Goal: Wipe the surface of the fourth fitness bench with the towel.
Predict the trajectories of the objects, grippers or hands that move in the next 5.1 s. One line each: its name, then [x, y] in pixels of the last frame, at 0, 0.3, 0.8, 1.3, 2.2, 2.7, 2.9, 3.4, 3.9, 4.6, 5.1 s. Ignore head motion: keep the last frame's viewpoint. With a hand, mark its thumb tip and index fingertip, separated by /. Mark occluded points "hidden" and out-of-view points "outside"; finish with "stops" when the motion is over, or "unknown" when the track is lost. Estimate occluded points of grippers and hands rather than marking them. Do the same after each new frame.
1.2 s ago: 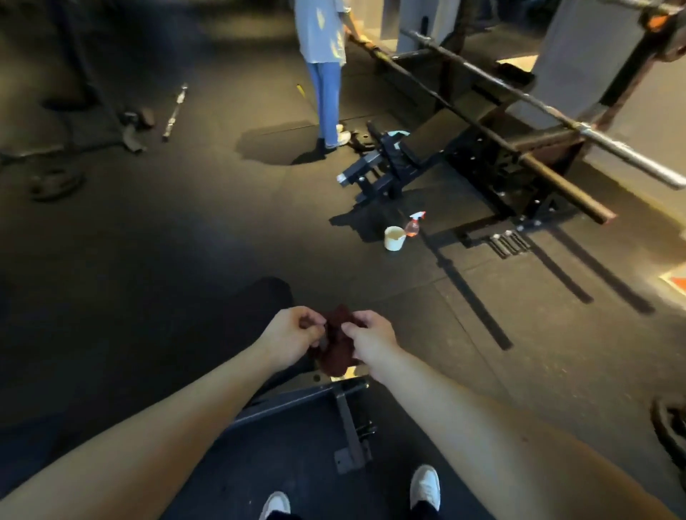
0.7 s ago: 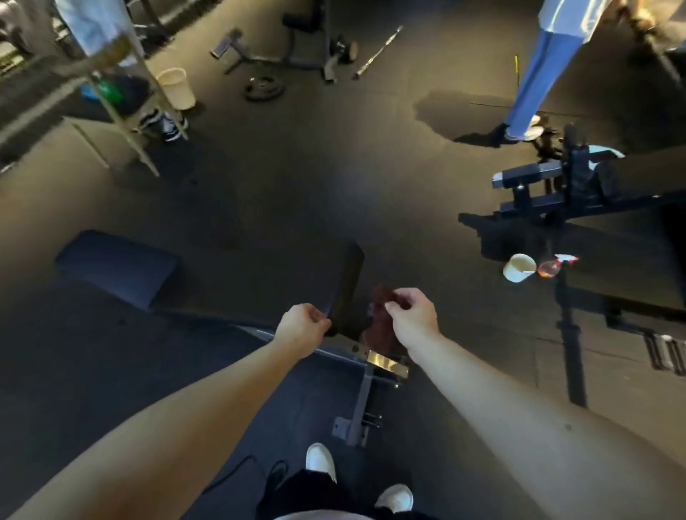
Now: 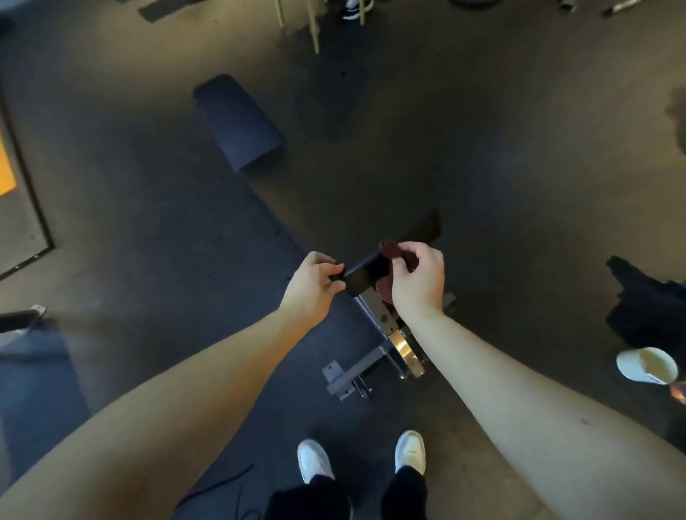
dark reddish-brown towel: [389, 268] [371, 272] [402, 250] [426, 236] [203, 383] [70, 492] outside outside hidden hidden hidden
left hand: [340, 279]/[340, 267] [339, 278]/[340, 272] [340, 277]/[343, 271] [348, 277]/[343, 269] [197, 374]/[204, 371] [46, 500]/[58, 506] outside outside unknown
right hand: [397, 255]/[395, 246] [367, 274]/[372, 273] [407, 241]/[411, 240] [440, 212]/[443, 212] [230, 368]/[202, 349] [71, 436]/[80, 440] outside/[30, 519] outside unknown

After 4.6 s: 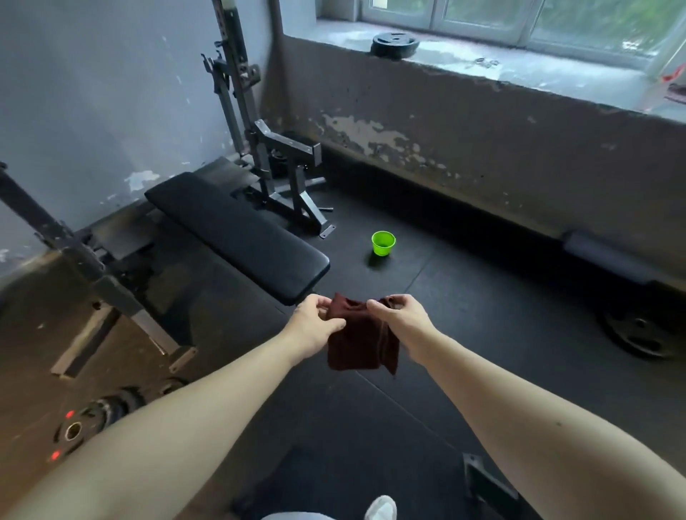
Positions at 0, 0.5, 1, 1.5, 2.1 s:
dark reddish-brown towel: [360, 336] [416, 227] [419, 160] [406, 178] [391, 233]
left hand: [344, 324]/[332, 307] [399, 219]/[394, 214] [407, 159]/[401, 157] [402, 183]/[399, 178] [389, 238]/[385, 236]
right hand: [362, 303]/[382, 301] [421, 217]/[427, 198] [426, 152]/[422, 142] [413, 174]/[402, 170] [397, 231]/[392, 227]

